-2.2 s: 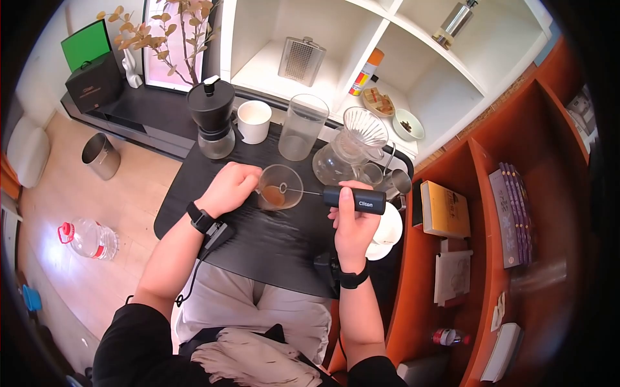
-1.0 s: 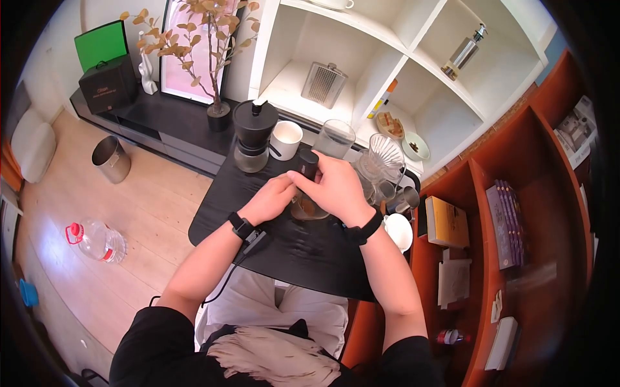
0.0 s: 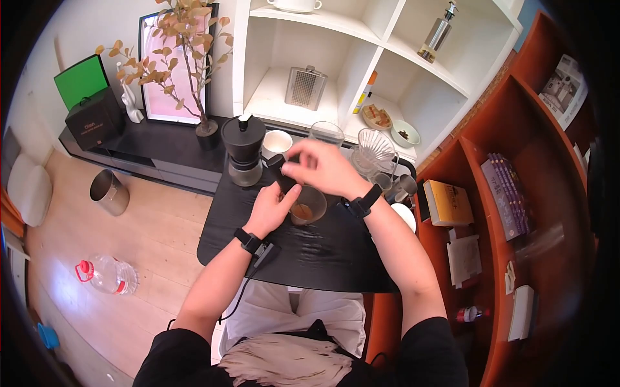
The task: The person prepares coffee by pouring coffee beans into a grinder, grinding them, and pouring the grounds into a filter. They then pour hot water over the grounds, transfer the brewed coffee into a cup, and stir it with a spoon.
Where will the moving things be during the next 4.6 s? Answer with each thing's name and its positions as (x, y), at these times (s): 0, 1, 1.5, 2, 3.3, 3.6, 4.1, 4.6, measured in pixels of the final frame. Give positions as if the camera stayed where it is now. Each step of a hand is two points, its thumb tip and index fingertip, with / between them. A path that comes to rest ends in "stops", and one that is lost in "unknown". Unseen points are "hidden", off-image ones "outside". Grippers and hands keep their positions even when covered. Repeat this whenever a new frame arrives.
black handheld milk frother: (281, 173) (275, 169) (274, 170) (271, 166) (257, 163) (238, 166) (251, 85) (307, 59)
small glass cup with handle: (306, 206) (295, 207) (293, 208) (291, 206) (287, 201) (279, 205) (286, 146) (308, 116)
tall frosted glass: (325, 138) (322, 178) (323, 184) stops
clear ribbed coffee dripper: (374, 151) (374, 151) (374, 151) (373, 152) (345, 156) (339, 151) stops
left hand: (298, 189)/(298, 187) (290, 182)/(297, 181) (289, 183)/(296, 185) (287, 181)/(294, 175) (274, 173)/(283, 170) (257, 173)/(270, 171) (272, 103)/(280, 104) (318, 80)/(313, 84)
right hand: (286, 169)/(291, 158) (318, 185)/(317, 140) (402, 165)/(409, 157) (390, 157)/(381, 161) (374, 158)/(359, 170) (372, 153)/(355, 161) (384, 176)/(378, 173) (380, 189)/(374, 185)

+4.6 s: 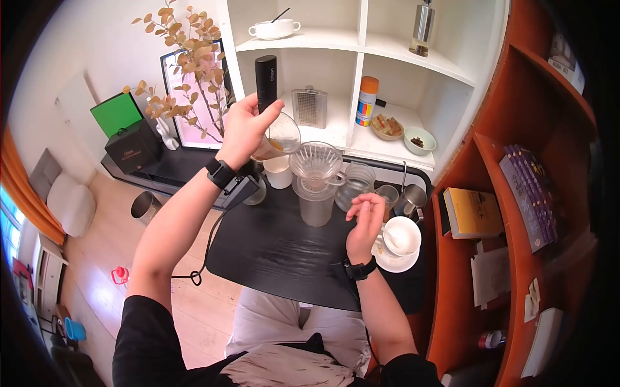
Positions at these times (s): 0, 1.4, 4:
black handheld milk frother: (266, 85) (337, 125) (330, 127)
small glass cup with handle: (277, 136) (308, 142) (305, 143)
left hand: (279, 102)/(279, 107) (324, 137)/(323, 124) (318, 143)/(315, 125)
right hand: (366, 202)/(360, 198) (359, 202)/(351, 204) (355, 202)/(349, 204)

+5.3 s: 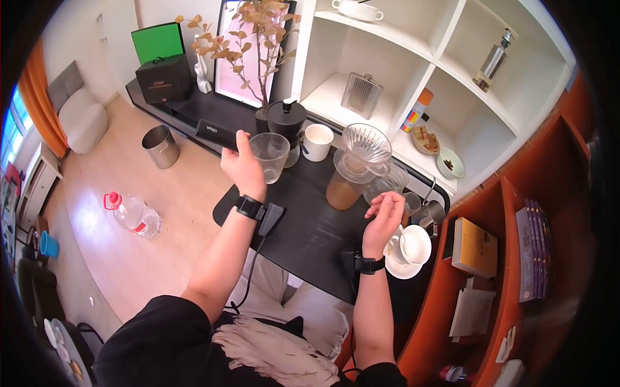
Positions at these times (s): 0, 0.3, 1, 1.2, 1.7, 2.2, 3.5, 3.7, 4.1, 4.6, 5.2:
black handheld milk frother: (219, 135) (226, 150) (243, 149) (246, 143) (250, 142) (240, 156) (273, 141) (274, 142) (271, 150) (254, 147) (330, 115)
small glass cup with handle: (268, 157) (269, 165) (280, 164) (281, 163) (288, 162) stops
clear ribbed coffee dripper: (363, 151) (363, 151) (363, 151) (363, 151) (363, 150) (377, 147) (378, 144) (373, 142) (369, 146) stops
left hand: (240, 131)/(247, 134) (245, 146)/(251, 147) (261, 148)/(264, 151) (264, 146)/(267, 152) (267, 154)/(260, 154) (231, 165)/(219, 154) (282, 165)/(273, 162) (282, 167)/(271, 164) (272, 183)/(262, 178) (255, 184)/(244, 176) (279, 156)/(266, 141)
right hand: (390, 195)/(382, 195) (388, 195)/(380, 194) (386, 195)/(378, 194) (388, 191)/(388, 183) (383, 168)/(373, 171) (397, 168)/(386, 171) (405, 164)/(394, 170) (395, 163)/(385, 170) (387, 167)/(380, 174) (331, 186)/(338, 177) (315, 102)/(315, 108)

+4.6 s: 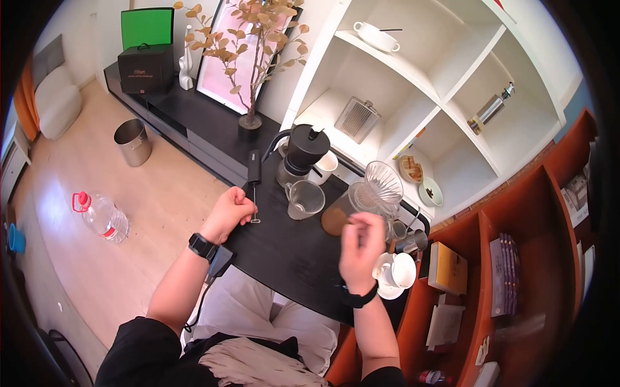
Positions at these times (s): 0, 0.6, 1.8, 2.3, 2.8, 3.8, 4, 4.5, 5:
black handheld milk frother: (254, 168) (355, 158) (338, 208) (340, 210) (338, 209) (318, 186) (315, 176) (322, 175) (322, 175)
small glass cup with handle: (305, 199) (305, 199) (305, 199) (305, 199) (305, 199) (284, 190) stops
black manual coffee grinder: (302, 155) (302, 155) (289, 156) (286, 153) (287, 151) (291, 147) stops
left hand: (254, 209)/(242, 200) (295, 191)/(281, 172) (292, 178)/(287, 147) (288, 173)/(281, 149) (277, 174)/(268, 152) (265, 194)/(260, 194) (261, 189)/(257, 191) (271, 196)/(265, 193) (346, 239)/(331, 202)
right hand: (346, 226)/(354, 217) (354, 148)/(348, 152) (328, 207)/(335, 206) (327, 209)/(335, 206) (329, 213)/(339, 209) (311, 189)/(312, 192) (306, 185)/(309, 181) (393, 226)/(400, 220) (397, 202)/(385, 213)

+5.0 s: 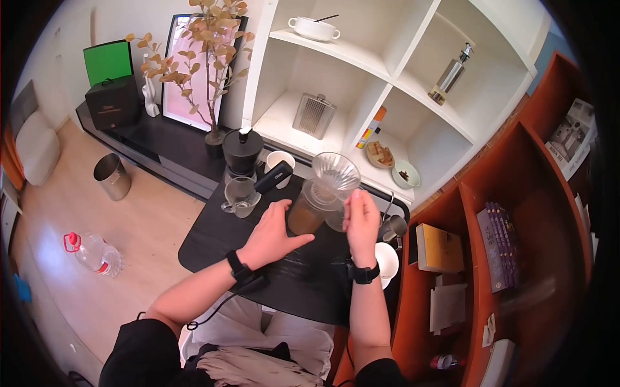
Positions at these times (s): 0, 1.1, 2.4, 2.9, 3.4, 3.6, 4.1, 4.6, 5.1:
tall frosted glass: (310, 210) (309, 204) (295, 228) (286, 231) (296, 236) (299, 236) (296, 239) stops
clear ribbed coffee dripper: (333, 178) (365, 185) (355, 200) stops
left hand: (310, 238)/(289, 203) (311, 234)/(296, 192) (296, 255)/(281, 217) (286, 257)/(268, 217) (288, 262)/(279, 220) (290, 262)/(281, 221) (284, 266)/(276, 224) stops
right hand: (354, 191)/(343, 205) (378, 200)/(367, 207) (330, 244)/(340, 242) (317, 275)/(321, 281) (310, 282)/(316, 286) stops

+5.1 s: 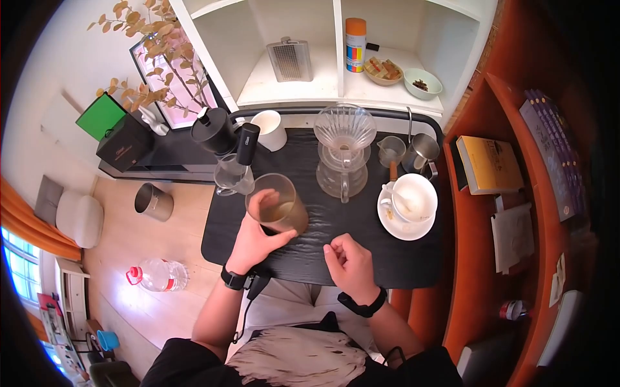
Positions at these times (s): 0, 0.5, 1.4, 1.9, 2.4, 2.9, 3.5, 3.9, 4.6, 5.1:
tall frosted glass: (277, 206) (282, 207) (277, 199) (283, 201) (266, 190) (256, 202) (264, 208) (270, 212) (273, 209) (272, 201)
clear ribbed coffee dripper: (345, 134) (345, 134) (345, 134) (345, 134) (345, 134) (343, 162) (339, 169) stops
glass coffee carafe: (342, 174) (342, 174) (342, 174) (342, 174) (340, 175) (338, 199) (334, 205) stops
left hand: (292, 235)/(271, 191) (297, 235)/(277, 191) (292, 230)/(270, 189) (300, 231)/(278, 186) (284, 215)/(253, 176) (275, 224)/(244, 189) unknown
right hand: (326, 246)/(333, 251) (327, 246)/(335, 250) (328, 245)/(336, 250) (330, 244)/(336, 250) (342, 203)/(351, 191) (350, 216)/(345, 228) (352, 221)/(349, 230) stops

